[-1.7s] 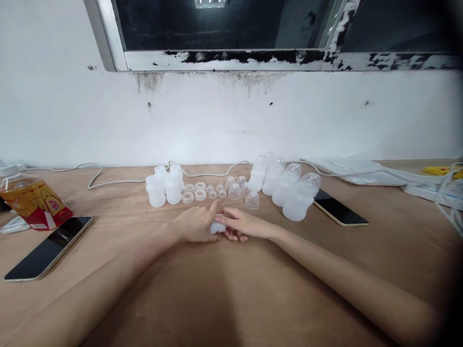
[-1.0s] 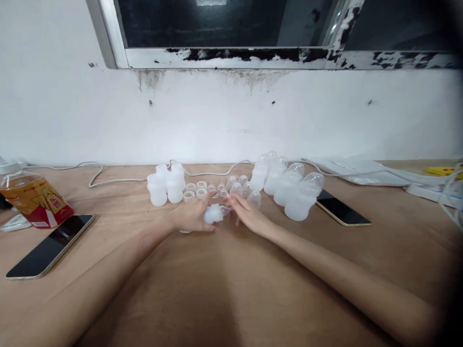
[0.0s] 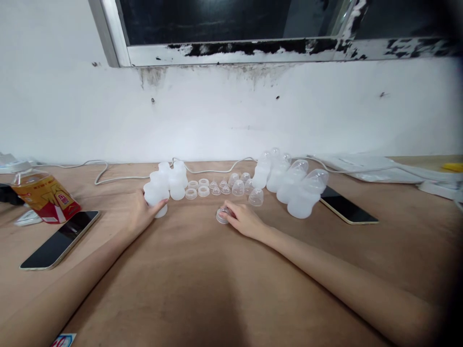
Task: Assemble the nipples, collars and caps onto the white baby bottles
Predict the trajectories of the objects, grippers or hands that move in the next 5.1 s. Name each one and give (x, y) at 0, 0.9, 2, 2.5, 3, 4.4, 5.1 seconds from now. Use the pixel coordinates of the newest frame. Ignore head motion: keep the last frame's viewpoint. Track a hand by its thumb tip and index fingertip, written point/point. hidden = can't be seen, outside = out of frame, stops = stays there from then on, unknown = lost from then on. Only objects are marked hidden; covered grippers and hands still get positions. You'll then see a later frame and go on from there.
white baby bottle: (305, 198) (305, 198) (305, 198) (288, 211) (216, 210) (198, 211) (197, 210)
clear dome cap: (318, 179) (318, 179) (318, 179) (297, 186) (226, 203) (241, 217) (238, 198)
translucent screw collar: (222, 216) (216, 208) (206, 201) hidden hidden hidden hidden
clear silicone nipple: (226, 210) (219, 204) (218, 199) (218, 199) hidden hidden hidden
left hand: (165, 200)/(151, 191) (225, 212)/(223, 200) (207, 205)/(211, 196) (222, 204)/(222, 192) (234, 214)/(227, 201) (221, 197)/(212, 199) (222, 197)/(214, 199)
right hand: (222, 213)/(223, 214) (218, 201)/(219, 206) (247, 181)/(245, 172) (277, 192)/(292, 191) (223, 194)/(228, 204) (235, 207)/(243, 214) (242, 209)/(238, 189)

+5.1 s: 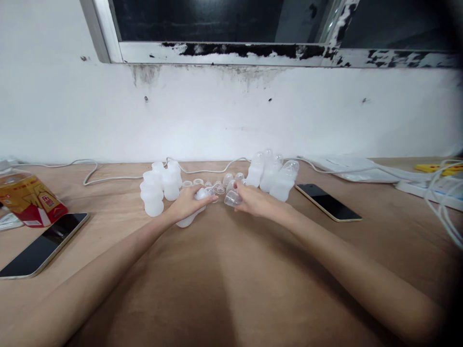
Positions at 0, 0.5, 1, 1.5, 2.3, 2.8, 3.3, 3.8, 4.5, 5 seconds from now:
white baby bottle: (192, 211) (192, 211) (205, 210) (203, 210) (205, 209) (194, 217) (195, 217) (192, 219) (175, 192) (172, 194)
translucent screw collar: (203, 195) (203, 195) (213, 205) (212, 203) (214, 205) (211, 204) (212, 203) (224, 191) (224, 218) (223, 217)
clear silicone nipple: (211, 190) (211, 190) (216, 198) (218, 198) (221, 202) (219, 198) (220, 198) (229, 187) (226, 212) (224, 211)
left hand: (216, 197)/(209, 199) (216, 198)/(208, 199) (222, 219)/(217, 189) (223, 221)/(218, 187) (217, 219)/(217, 189) (220, 223)/(215, 190) (220, 222)/(216, 192) (216, 217)/(213, 198) (181, 192)/(174, 179) (173, 191)/(173, 173)
right hand: (236, 209)/(232, 190) (237, 201)/(236, 191) (215, 198)/(216, 204) (215, 198)/(222, 206) (213, 210)/(218, 211) (217, 204)/(212, 195) (222, 209)/(217, 201) (230, 197)/(216, 189) (221, 212)/(223, 212) (222, 210)/(217, 208)

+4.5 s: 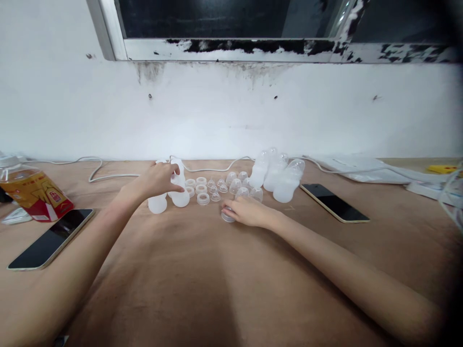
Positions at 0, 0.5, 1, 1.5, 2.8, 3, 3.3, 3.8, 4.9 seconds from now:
white baby bottle: (287, 185) (287, 185) (287, 185) (287, 185) (287, 185) (287, 185) (287, 185) (295, 199) (193, 217)
clear dome cap: (297, 168) (297, 168) (297, 168) (297, 168) (297, 168) (297, 168) (297, 168) (301, 181) (268, 205)
translucent screw collar: (227, 216) (226, 215) (216, 211) (198, 210) hidden hidden hidden (190, 198) (190, 198)
clear silicone nipple: (229, 210) (228, 210) (218, 207) (227, 205) hidden hidden hidden (226, 197) (226, 197)
left hand: (185, 189)/(177, 176) (176, 188)/(177, 171) (221, 221)/(218, 210) (196, 210)/(196, 204) (196, 203)/(204, 200) (196, 203)/(204, 201) (196, 203)/(204, 200) (223, 217)/(225, 205) (221, 204)/(213, 197)
right hand: (224, 210)/(226, 211) (225, 209)/(220, 206) (217, 212)/(213, 210) (223, 209)/(228, 193) (217, 200)/(218, 194) (218, 197)/(219, 194) (219, 194)/(223, 182) (282, 183)/(292, 176) (263, 213)/(264, 201)

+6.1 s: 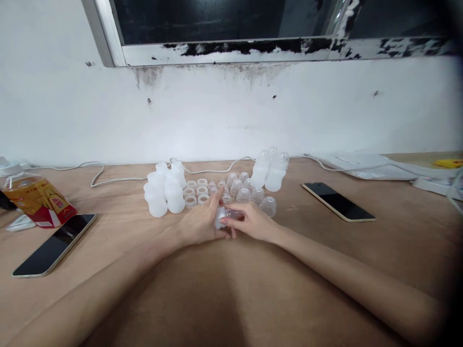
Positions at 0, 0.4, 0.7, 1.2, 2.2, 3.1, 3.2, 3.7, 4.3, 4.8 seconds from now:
white baby bottle: (211, 221) (201, 219) (205, 220) (190, 217) (151, 213) stops
white baby bottle: (276, 175) (276, 175) (276, 175) (276, 175) (276, 175) (276, 175) (276, 175) (276, 175) (277, 176) (239, 213)
clear dome cap: (284, 159) (284, 159) (284, 159) (284, 159) (284, 159) (284, 159) (284, 159) (284, 159) (289, 159) (258, 185)
translucent screw collar: (221, 218) (214, 213) (217, 216) (230, 211) (222, 216) (210, 216) (208, 215) (205, 210) (204, 211) hidden
clear silicone nipple: (231, 214) (222, 208) (225, 211) (238, 210) (227, 212) (225, 204) (221, 206) stops
left hand: (230, 235)/(223, 187) (224, 240)/(220, 181) (226, 240)/(225, 183) (208, 224)/(199, 201) (178, 225)/(166, 203) (215, 219)/(209, 218) (212, 217)/(209, 214) (209, 214)/(209, 212) (212, 215)/(207, 211) (230, 213)/(222, 189)
right hand: (222, 220)/(220, 220) (227, 220)/(220, 211) (226, 217)/(227, 219) (240, 216)/(233, 209) (228, 215)/(227, 216) (226, 207)/(222, 201) (226, 211)/(218, 200) (222, 208)/(218, 199) (278, 167)/(279, 159) (241, 195)/(244, 185)

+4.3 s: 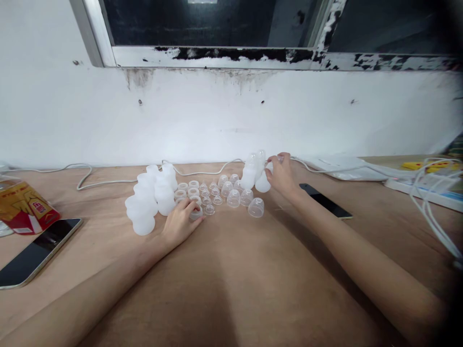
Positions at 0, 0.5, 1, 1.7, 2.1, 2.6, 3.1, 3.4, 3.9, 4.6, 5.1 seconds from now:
white baby bottle: (265, 178) (227, 214) (204, 223) (187, 222) (187, 222) (197, 217) (204, 226) (199, 220) (191, 226) (161, 214) (160, 211)
clear dome cap: (276, 162) (244, 187) (218, 211) (236, 208) (234, 209) stops
translucent screw collar: hidden hidden hidden (198, 205) (199, 205) (207, 211) (213, 222) (210, 215) (220, 202) (218, 230) (210, 232)
clear silicone nipple: hidden hidden hidden (206, 199) (208, 199) (214, 204) (219, 218) (217, 209) (224, 195) (221, 225) (213, 227)
left hand: (203, 216)/(198, 213) (219, 214)/(211, 191) (218, 222)/(216, 211) (211, 209)/(206, 199) (212, 209)/(208, 199) (219, 224)/(209, 198) (220, 238)/(215, 203) (218, 229)/(209, 198) (217, 231)/(211, 205) (166, 211)/(167, 199) (208, 234)/(210, 218)
right hand: (266, 170)/(267, 162) (229, 197)/(233, 187) (209, 216)/(212, 206) (234, 221)/(233, 206) unknown

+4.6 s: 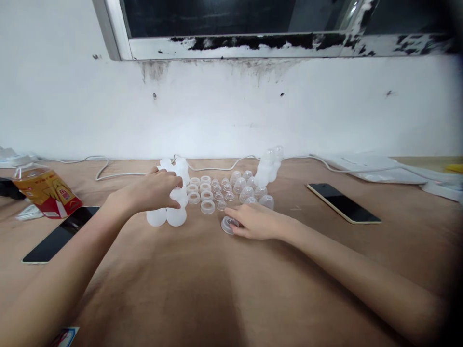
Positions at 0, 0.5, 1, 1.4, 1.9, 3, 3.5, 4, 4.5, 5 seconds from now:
white baby bottle with cap: (275, 164) (275, 164) (275, 164) (275, 164) (275, 164) (275, 164) (275, 164) (279, 157) (281, 145) (243, 215)
translucent screw collar: (229, 226) (221, 228) (204, 230) (201, 226) hidden (193, 209) stops
clear silicone nipple: (233, 221) (225, 223) (230, 209) (234, 208) (234, 206) (233, 206) (233, 206) (233, 206) (233, 206) hidden
left hand: (180, 204)/(181, 192) (221, 229)/(223, 213) (203, 231)/(203, 226) (198, 222)/(198, 219) (196, 209)/(199, 208) unknown
right hand: (233, 225)/(233, 222) (227, 222)/(224, 222) (233, 212)/(234, 207) (233, 209)/(236, 201) (235, 204)/(238, 195) (274, 183)/(263, 181) (268, 185)/(259, 182) (276, 168)/(284, 154) (272, 146)/(275, 131) (240, 215)/(239, 206)

